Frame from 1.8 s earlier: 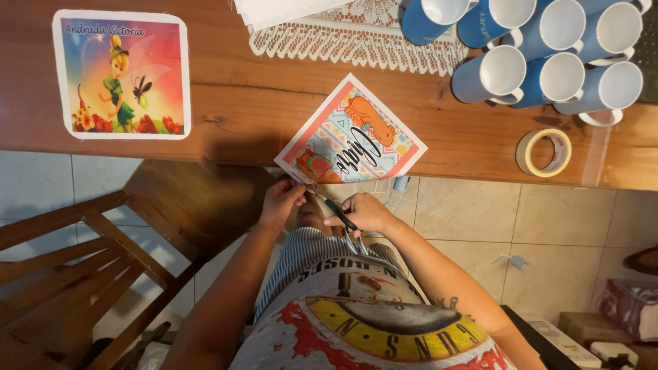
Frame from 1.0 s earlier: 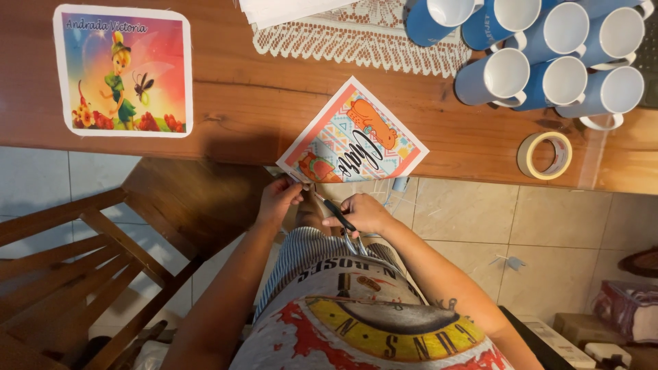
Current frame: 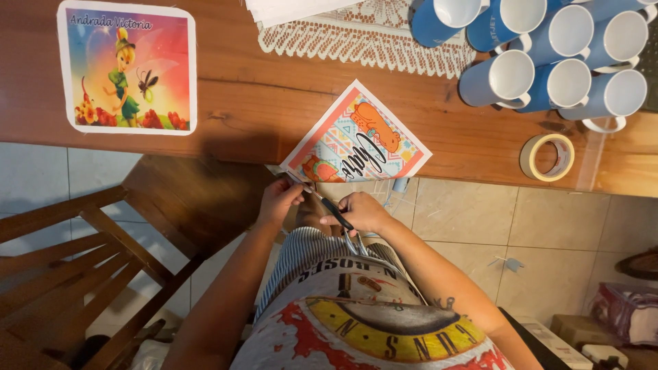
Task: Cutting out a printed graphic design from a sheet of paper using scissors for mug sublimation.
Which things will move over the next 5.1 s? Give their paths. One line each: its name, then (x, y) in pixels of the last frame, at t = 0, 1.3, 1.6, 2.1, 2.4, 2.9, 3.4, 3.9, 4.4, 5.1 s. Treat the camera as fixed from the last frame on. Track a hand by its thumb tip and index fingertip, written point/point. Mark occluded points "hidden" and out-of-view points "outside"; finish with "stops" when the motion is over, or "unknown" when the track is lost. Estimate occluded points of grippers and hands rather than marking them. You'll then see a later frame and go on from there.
black-handled scissors: (330, 208) (327, 204) (326, 205) (326, 205) (326, 204) (328, 202) (325, 194) (323, 191) (321, 188) (323, 161)
Charo capybara printed sheet: (356, 147) (360, 152) (361, 153) (364, 154) (363, 155) (365, 156) stops
left hand: (303, 186)/(300, 192) (302, 187)/(299, 192) (294, 181)/(291, 184) (296, 181)/(292, 184) (296, 180)/(293, 184) (298, 180)/(295, 179) (303, 178)/(299, 176) (303, 176)/(300, 177) (306, 172)/(304, 172) (323, 205)/(323, 201)
right hand: (324, 225)/(343, 226) (320, 221)/(339, 221) (323, 223)/(338, 223) (324, 223)/(337, 224) (320, 222)/(336, 222) (322, 221)/(341, 222) (318, 215)/(336, 216) (318, 212)/(335, 213) (313, 206)/(332, 209) (316, 175)/(331, 186)

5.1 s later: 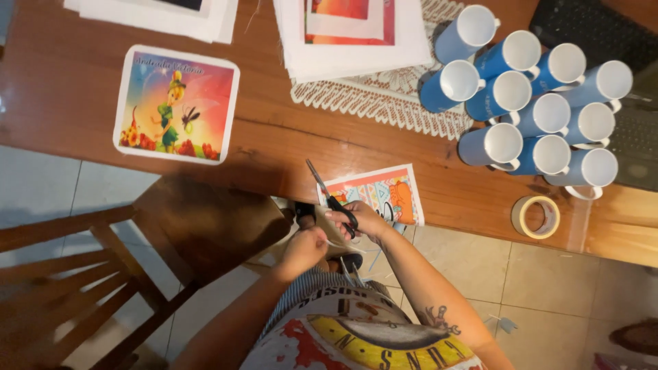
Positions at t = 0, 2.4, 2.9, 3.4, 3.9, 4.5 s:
black-handled scissors: (333, 201) (581, 274) (632, 196) (652, 217) (647, 243) (614, 234)
Charo capybara printed sheet: (374, 203) hidden (369, 141) (364, 144) stops
right hand: (326, 214)/(338, 225) (563, 269)/(562, 291) (626, 192)/(610, 203) (639, 222)/(617, 229) (656, 247)/(623, 246) (595, 247)/(574, 247)

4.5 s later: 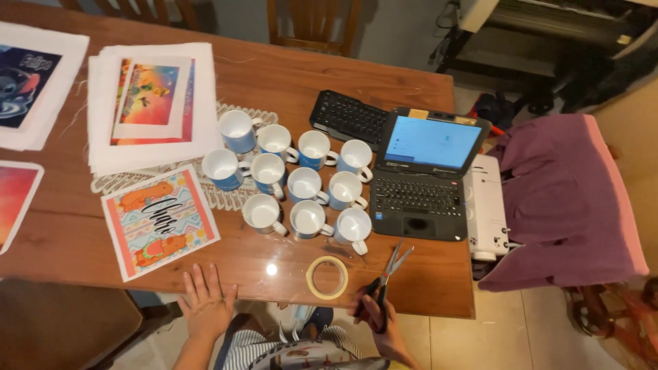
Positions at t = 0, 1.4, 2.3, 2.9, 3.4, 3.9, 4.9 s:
black-handled scissors: (383, 282) (251, 337) (261, 365) (255, 367) (252, 361) (229, 337) (216, 296)
left hand: (233, 286)/(210, 264) (130, 274)/(107, 249) (126, 270)/(105, 249) (122, 272)/(100, 248) (112, 271)/(99, 248) (112, 275)/(101, 251) (153, 248)/(151, 221)
right hand: (366, 296)/(356, 299) (234, 354)/(244, 348) outside outside outside (213, 354)/(224, 361) (196, 304)/(203, 314)

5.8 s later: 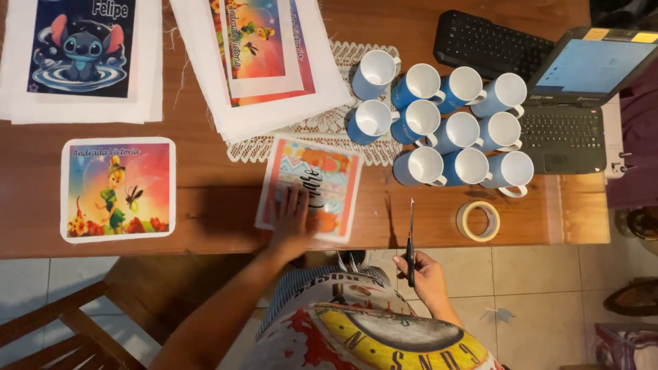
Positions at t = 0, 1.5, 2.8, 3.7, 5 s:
black-handled scissors: (410, 248) (346, 260) (338, 264) (337, 267) (341, 270)
Charo capybara printed sheet: (309, 188) (313, 171) (311, 171) (311, 173) (312, 176)
left hand: (317, 217)/(307, 190) (296, 239)/(290, 233) (309, 236)/(308, 236) (308, 241)/(311, 245) (312, 248)/(311, 256)
right hand: (395, 258)/(401, 266) (349, 279)/(359, 288) (337, 282)/(348, 287) (329, 285)/(343, 289) (335, 286)/(349, 292)

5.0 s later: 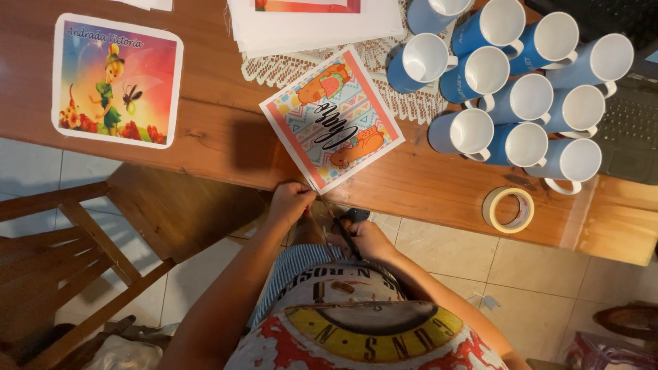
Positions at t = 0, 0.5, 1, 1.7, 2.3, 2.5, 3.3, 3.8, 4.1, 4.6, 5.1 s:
black-handled scissors: (341, 229) (340, 226) (336, 222) (336, 220) (332, 218) (331, 218) (328, 216) (325, 214) (327, 213) (323, 211) (318, 210)
Charo capybara printed sheet: (332, 119) (332, 123) (332, 124) (331, 127) (331, 131) (331, 132) (331, 136) (330, 138) (330, 139) (331, 142) (331, 144)
left hand: (315, 199)/(312, 207) (316, 201)/(315, 208) (317, 201)/(317, 206) (317, 205)/(317, 205) (316, 207)/(317, 205) (318, 207)/(317, 205) (325, 212)/(320, 213) (325, 216)/(319, 217) stops
right hand: (331, 244)/(344, 253) (344, 236)/(348, 243) (331, 232)/(340, 244) (333, 231)/(342, 238) (325, 228)/(335, 235) (323, 230)/(333, 235) (319, 232)/(331, 236) (320, 229)/(332, 235) (325, 228)/(332, 233) (315, 229)/(331, 232) (309, 224)/(325, 228)

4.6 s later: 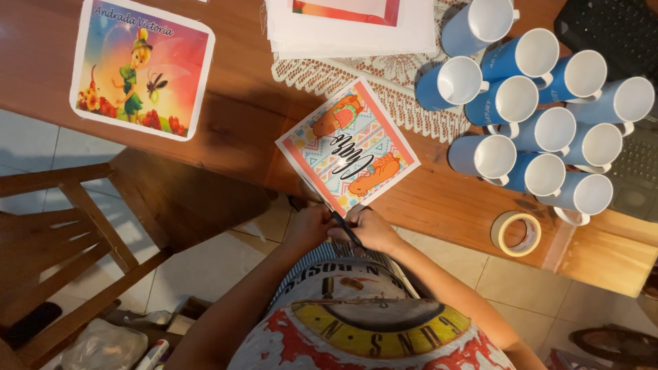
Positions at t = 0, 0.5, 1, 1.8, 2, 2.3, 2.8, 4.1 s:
black-handled scissors: (339, 220) (337, 219) (333, 219) (326, 221) (324, 221) stops
Charo capybara printed sheet: (349, 149) (348, 151) (347, 153) (342, 158) (340, 162) (340, 163) (340, 166) (337, 168)
left hand: (336, 224)/(327, 226) (337, 225)/(325, 224) (334, 226)/(326, 225) (333, 229)/(333, 227) (331, 230)/(334, 229) (328, 231)/(332, 230) (298, 211)/(299, 204) (296, 204)/(296, 205)
right hand: (331, 237)/(345, 241) (327, 233)/(342, 238) (327, 239)/(340, 243) (324, 240)/(335, 241) (320, 240)/(330, 241) (322, 240)/(330, 240) (315, 238)/(335, 238) (314, 240)/(333, 239)

